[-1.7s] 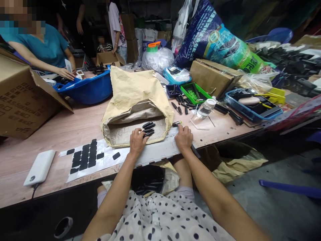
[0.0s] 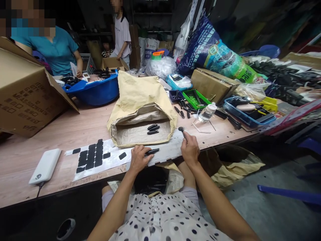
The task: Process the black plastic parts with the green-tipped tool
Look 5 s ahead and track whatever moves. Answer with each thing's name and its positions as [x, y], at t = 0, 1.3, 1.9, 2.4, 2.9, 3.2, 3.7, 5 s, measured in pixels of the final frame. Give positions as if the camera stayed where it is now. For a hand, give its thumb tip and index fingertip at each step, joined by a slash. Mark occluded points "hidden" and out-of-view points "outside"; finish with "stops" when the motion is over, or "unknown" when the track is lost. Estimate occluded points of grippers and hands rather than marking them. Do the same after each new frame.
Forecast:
small green-tipped hammer: [189, 142] [189, 146] [173, 153] [162, 161] [181, 145] [190, 144] stops
black plastic part: [153, 133] [154, 139] [152, 151] [150, 151] [152, 151] [152, 151] hidden hidden
black plastic part: [152, 127] [152, 127] [152, 127] [152, 127] [152, 127] [152, 127] [152, 127] [152, 151]
left hand: [151, 154]/[151, 150] [149, 141]/[150, 140] [150, 152]/[151, 149] [150, 152]/[151, 150] [150, 153]/[150, 151] [150, 152]/[150, 150] [153, 154]/[155, 151] [151, 152]/[150, 150]
right hand: [184, 140]/[181, 132] [183, 139]/[182, 133] [169, 150]/[165, 143] [159, 157]/[153, 150] [178, 142]/[174, 135] [183, 136]/[181, 131] [182, 137]/[182, 131] [185, 139]/[183, 132]

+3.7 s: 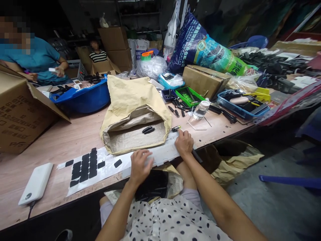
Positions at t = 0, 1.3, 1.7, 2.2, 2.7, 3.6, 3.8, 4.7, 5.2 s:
small green-tipped hammer: [187, 143] [186, 143] [161, 163] [162, 162] [189, 140] [187, 139] [187, 139] [159, 162] [169, 153]
black plastic part: [147, 129] [149, 154] [148, 154] [148, 154] [149, 155] hidden hidden hidden hidden
black plastic part: [149, 131] [149, 131] [149, 131] [149, 131] [149, 131] [150, 131] [149, 139] [146, 153] [147, 152]
left hand: [150, 158]/[152, 154] [149, 156]/[148, 154] [149, 155]/[149, 154] [148, 155]/[148, 154] [149, 156]/[148, 154] [151, 132]/[150, 130] [148, 141]/[149, 139] [149, 153]/[149, 152] [148, 154]/[148, 153]
right hand: [179, 136]/[178, 131] [181, 139]/[179, 132] [157, 160]/[150, 153] [159, 158]/[152, 151] [183, 133]/[180, 127] [181, 133]/[179, 128] [181, 133]/[179, 128] [156, 158]/[149, 151] [165, 149]/[160, 142]

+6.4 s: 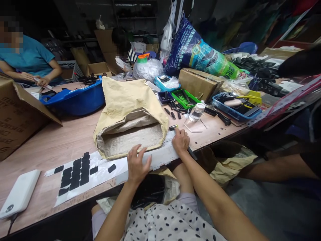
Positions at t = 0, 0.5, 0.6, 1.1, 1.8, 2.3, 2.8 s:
left hand: [147, 155]/[146, 148] [145, 149]/[142, 141] [146, 149]/[142, 141] unknown

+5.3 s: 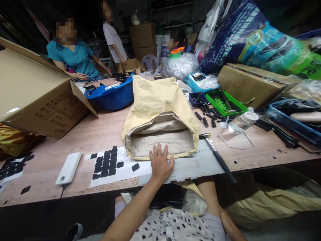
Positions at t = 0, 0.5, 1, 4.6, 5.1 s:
left hand: [169, 156]/[166, 145] [169, 156]/[166, 145] [168, 155]/[166, 144] [126, 219]/[126, 209] [154, 192]/[152, 192]

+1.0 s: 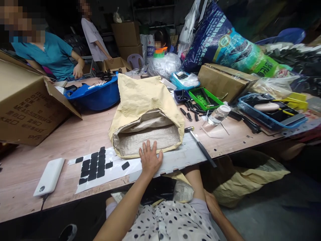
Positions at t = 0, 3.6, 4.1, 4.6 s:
left hand: [158, 151]/[156, 141] [120, 220]/[119, 211] [147, 189]/[145, 190] unknown
right hand: [198, 184]/[200, 193] [194, 188]/[189, 176] [166, 186]/[169, 186] [174, 173]/[172, 174]

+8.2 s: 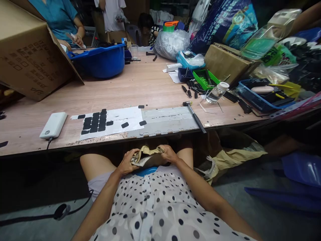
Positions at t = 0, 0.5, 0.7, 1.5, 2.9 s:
left hand: [135, 165]/[139, 152] [136, 158]/[140, 156] [135, 160]/[140, 158] [142, 154]/[139, 155] [147, 157]/[146, 158]
right hand: [159, 153]/[156, 152] [152, 166]/[146, 150] [153, 153]/[153, 152] [138, 163]/[140, 154] [146, 162]/[145, 149]

